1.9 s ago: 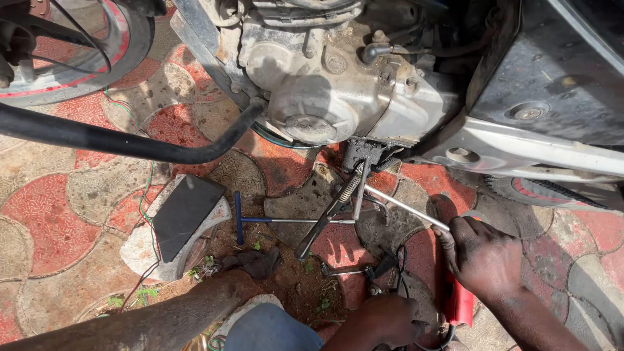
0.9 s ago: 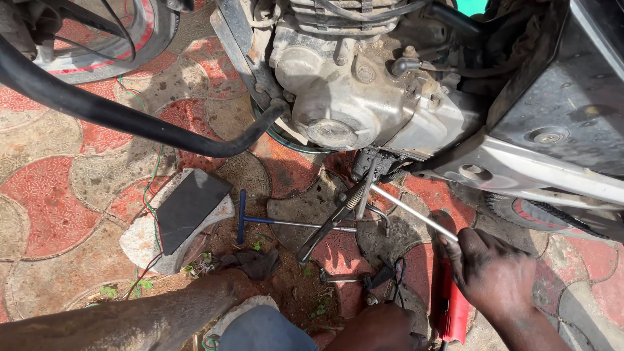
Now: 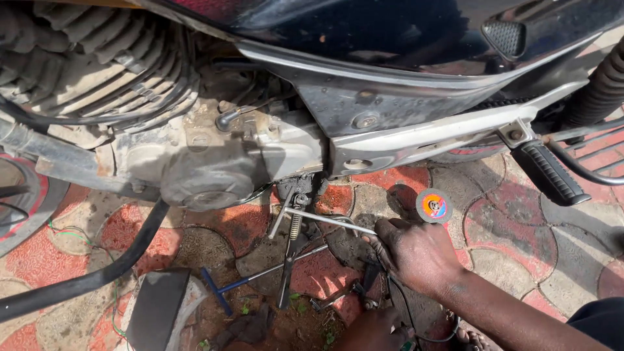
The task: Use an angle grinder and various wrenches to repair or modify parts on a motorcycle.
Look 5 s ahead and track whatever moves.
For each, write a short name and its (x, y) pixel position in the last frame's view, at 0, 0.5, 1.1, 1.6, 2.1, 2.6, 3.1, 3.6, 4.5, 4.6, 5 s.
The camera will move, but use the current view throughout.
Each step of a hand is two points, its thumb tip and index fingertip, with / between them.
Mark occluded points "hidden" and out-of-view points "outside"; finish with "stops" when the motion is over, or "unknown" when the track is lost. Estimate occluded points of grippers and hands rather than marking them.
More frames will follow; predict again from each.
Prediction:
silver T-handle socket wrench: (333, 221) (375, 189) (359, 200) (384, 263) (340, 282) (375, 222) (364, 223) stops
red angle grinder: (454, 252) (454, 252) (454, 252) (454, 252) (454, 252) (454, 252) (446, 245) (435, 256) (452, 249) (447, 257) (429, 259)
left hand: (409, 335)/(395, 326) (416, 331)/(402, 324) (415, 330)/(400, 311) (404, 317)/(391, 302) (397, 321)/(396, 315) (400, 317)/(392, 311) (413, 318)/(402, 312) (411, 293)/(396, 286) (421, 299)/(406, 262) (422, 329)/(406, 269) (419, 317)/(413, 277)
right hand: (372, 242)/(385, 235) (396, 228)/(402, 228) (376, 241)/(385, 262) (396, 276)/(392, 286) (376, 274)/(374, 287) (375, 254)/(376, 243) (442, 255)/(457, 246) (421, 263)/(443, 261) (426, 250)/(434, 253) (435, 246)/(433, 253) (429, 246)/(420, 255)

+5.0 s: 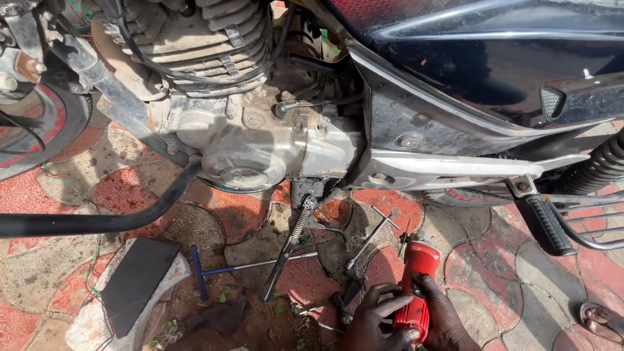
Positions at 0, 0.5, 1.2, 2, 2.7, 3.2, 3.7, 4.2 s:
red angle grinder: (417, 288) (400, 287) (380, 277) (377, 271) (372, 267) stops
left hand: (411, 333)/(407, 297) (419, 350)/(423, 322) (353, 299)/(370, 288) (355, 288)/(360, 268) (339, 288)/(346, 270) stops
right hand: (421, 274)/(410, 282) (397, 278)/(385, 295) (365, 291)/(378, 261) (360, 282)/(368, 252) (356, 282)/(364, 255) stops

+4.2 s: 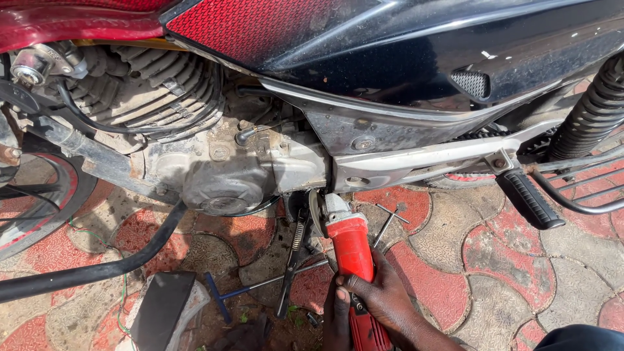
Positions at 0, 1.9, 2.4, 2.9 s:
red angle grinder: (354, 265) (328, 265) (325, 262) (324, 263)
right hand: (343, 279)/(351, 257) (321, 306)/(356, 243) (317, 300)/(351, 236) (318, 305)/(347, 236)

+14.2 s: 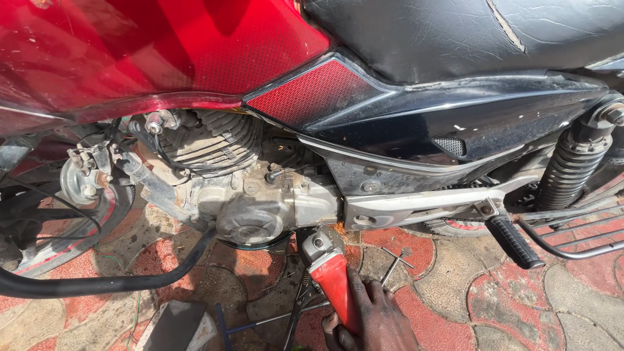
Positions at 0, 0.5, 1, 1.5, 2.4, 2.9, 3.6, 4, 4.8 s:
red angle grinder: (336, 288) (337, 289) (333, 287) (332, 287) (332, 283) (318, 304) (331, 291) (338, 293) (343, 291)
right hand: (342, 331)/(355, 264) (342, 333)/(354, 265) (333, 325)/(351, 265) (333, 325)/(348, 263) (332, 324)/(348, 258) (324, 340)/(334, 277) (333, 336)/(348, 268) (337, 337)/(358, 275) (339, 328)/(360, 272)

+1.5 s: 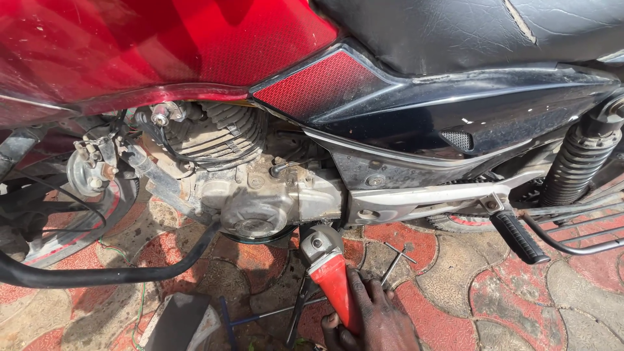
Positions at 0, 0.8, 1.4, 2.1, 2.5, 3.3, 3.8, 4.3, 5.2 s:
red angle grinder: (336, 288) (336, 283) (324, 306) (336, 292) (344, 294) (348, 292) stops
right hand: (340, 327)/(354, 264) (339, 325)/(353, 259) (331, 342)/(339, 277) (340, 338)/(354, 269) (343, 338)/(363, 275) (345, 329)/(365, 272) (347, 326)/(365, 273) (344, 326)/(366, 271) (346, 325)/(366, 277)

